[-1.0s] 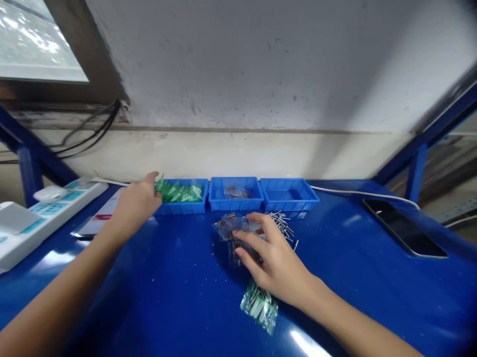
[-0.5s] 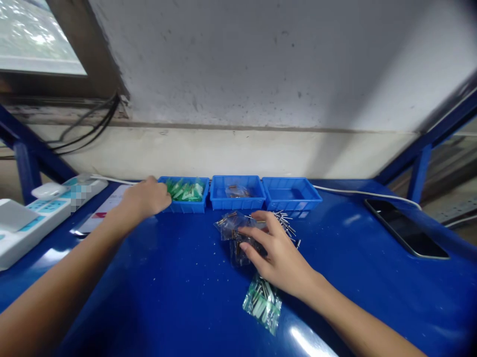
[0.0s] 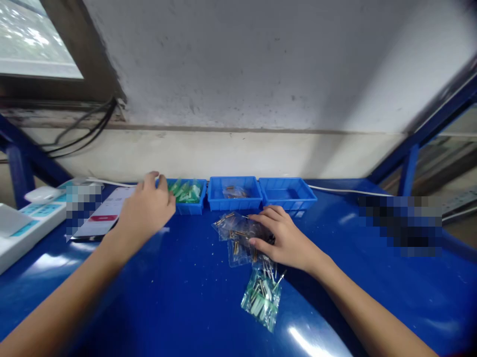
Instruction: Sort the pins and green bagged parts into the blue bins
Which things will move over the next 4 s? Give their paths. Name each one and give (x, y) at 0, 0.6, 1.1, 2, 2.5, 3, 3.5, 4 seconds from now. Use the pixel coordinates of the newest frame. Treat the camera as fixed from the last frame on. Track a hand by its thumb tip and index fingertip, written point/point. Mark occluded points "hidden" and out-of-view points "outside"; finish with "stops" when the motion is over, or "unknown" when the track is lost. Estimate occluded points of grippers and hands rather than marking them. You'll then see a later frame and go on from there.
green bag of parts: (262, 295) (256, 282) (230, 253) (225, 254) (225, 257) (227, 259) (222, 243) (232, 250)
left hand: (176, 194)/(175, 183) (256, 304)/(257, 283) (216, 239)/(225, 254) (224, 249)/(223, 237) (219, 245)/(218, 254) (219, 245)/(217, 240) (221, 244)/(217, 253) (225, 255)/(233, 262)
right hand: (253, 239)/(249, 217) (248, 242)/(242, 232) (244, 243)/(242, 246) (238, 263)/(229, 242) (242, 250)/(240, 255) (240, 253)/(236, 238) (243, 265)/(233, 258) (242, 252)/(232, 250)

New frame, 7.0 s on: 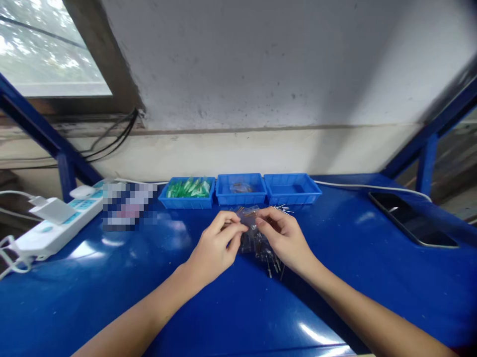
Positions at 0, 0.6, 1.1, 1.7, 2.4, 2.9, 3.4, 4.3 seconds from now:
small clear bag of pins: (249, 224) (241, 229) (241, 233) (240, 221) (247, 217) (244, 226) (338, 172) hidden
left hand: (240, 233)/(249, 232) (243, 232)/(243, 234) (240, 236)/(244, 235) (236, 221)/(237, 226) (235, 224)/(238, 220) (238, 231)/(236, 236) (247, 243)/(247, 225) (229, 226)/(236, 225)
right hand: (256, 219)/(253, 222) (246, 230)/(241, 229) (243, 232)/(241, 230) (247, 236)/(239, 232) (254, 219)/(254, 227) (257, 217)/(250, 228) (336, 184)/(348, 172) (249, 215)/(242, 223)

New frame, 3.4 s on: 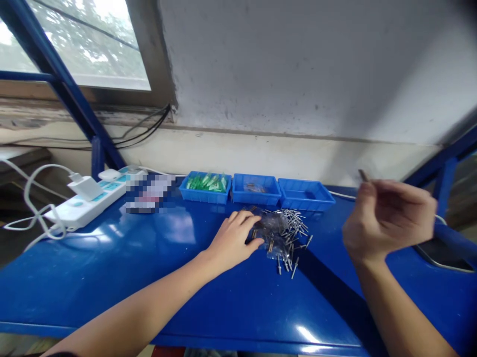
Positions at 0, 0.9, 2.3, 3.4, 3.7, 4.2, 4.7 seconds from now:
left hand: (260, 238)/(261, 221) (248, 218)/(255, 218) (249, 214)/(250, 216) (244, 214)/(243, 216) (249, 222)/(255, 225) (250, 211)/(249, 217) (256, 225)/(259, 224)
right hand: (358, 188)/(371, 178) (268, 210)/(260, 218) (262, 223)/(253, 222) (276, 215)/(270, 206) (264, 209)/(263, 203) (258, 224)/(251, 222) (261, 216)/(255, 215)

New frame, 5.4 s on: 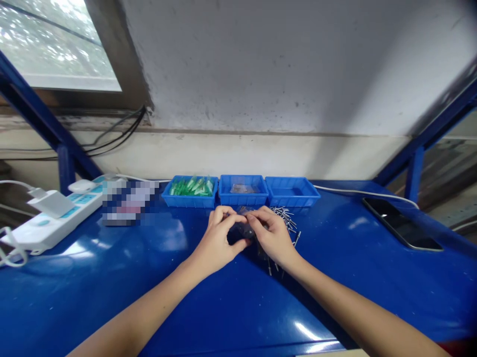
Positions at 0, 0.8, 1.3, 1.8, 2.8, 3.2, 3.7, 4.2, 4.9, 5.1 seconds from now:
small clear bag of pins: (243, 221) (245, 213) (273, 167) hidden hidden hidden hidden hidden hidden hidden
small clear bag of pins: hidden hidden hidden (241, 210) (234, 219) (245, 214) (236, 213) (244, 214) (245, 221) (245, 223)
left hand: (245, 235)/(246, 223) (237, 223)/(241, 220) (228, 223)/(228, 218) (238, 224)/(242, 223) (232, 212)/(238, 222) (237, 225)/(244, 225) (230, 211)/(234, 220) (239, 228)/(244, 221) (235, 227)/(236, 227) (231, 225)/(236, 227)
right hand: (250, 216)/(243, 221) (252, 210)/(246, 216) (287, 185)/(280, 181) (248, 212)/(246, 219) (247, 223)/(235, 221) (250, 212)/(244, 226) (244, 222)/(237, 217) (252, 209)/(252, 218) (252, 209)/(251, 211) (249, 210)/(252, 222)

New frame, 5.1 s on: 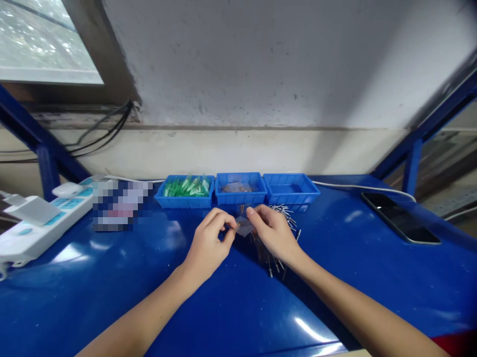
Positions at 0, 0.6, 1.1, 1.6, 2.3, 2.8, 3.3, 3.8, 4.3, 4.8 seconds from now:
small clear bag of pins: (244, 224) (237, 219) (244, 220) (238, 215) (234, 220) (247, 215) (268, 168) (238, 184) stops
small clear bag of pins: hidden hidden hidden hidden hidden hidden hidden (229, 220) (227, 225) (240, 225)
left hand: (228, 227)/(234, 229) (229, 213)/(235, 225) (237, 230)/(240, 227) (231, 215)/(236, 219) (228, 211)/(235, 225) (236, 229)/(244, 227) (248, 232)/(249, 211) (226, 225)/(225, 230) (226, 227)/(225, 224) (234, 231)/(240, 231)
right hand: (247, 211)/(250, 222) (249, 226)/(240, 228) (249, 214)/(244, 227) (252, 224)/(238, 218) (248, 225)/(239, 224) (256, 205)/(256, 218) (282, 181)/(282, 172) (248, 218)/(244, 215) (244, 221)/(241, 221) (245, 217)/(246, 226)

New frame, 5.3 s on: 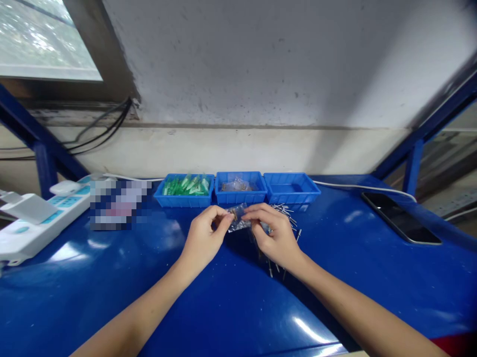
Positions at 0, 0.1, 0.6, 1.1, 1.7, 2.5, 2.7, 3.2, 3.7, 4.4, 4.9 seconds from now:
small clear bag of pins: (237, 217) (240, 212) (234, 215) (240, 217) (235, 219) (249, 220) (292, 176) (238, 186) stops
small clear bag of pins: hidden hidden hidden hidden hidden hidden hidden (243, 229) (236, 218) (236, 212) (230, 213)
left hand: (231, 216)/(230, 225) (233, 220)/(232, 226) (229, 211)/(235, 220) (233, 217)/(232, 218) (226, 208)/(233, 226) (242, 234)/(249, 231) (251, 243)/(253, 227) (243, 230)/(243, 230) (229, 218)/(230, 219) (230, 214)/(230, 218) (221, 205)/(233, 220)
right hand: (253, 224)/(240, 222) (249, 223)/(240, 221) (250, 222)/(240, 220) (254, 225)/(238, 221) (245, 225)/(237, 224) (253, 213)/(250, 220) (310, 172)/(309, 180) (245, 198)/(244, 198) (239, 212)/(240, 207) (248, 216)/(239, 215) (242, 217)/(237, 217)

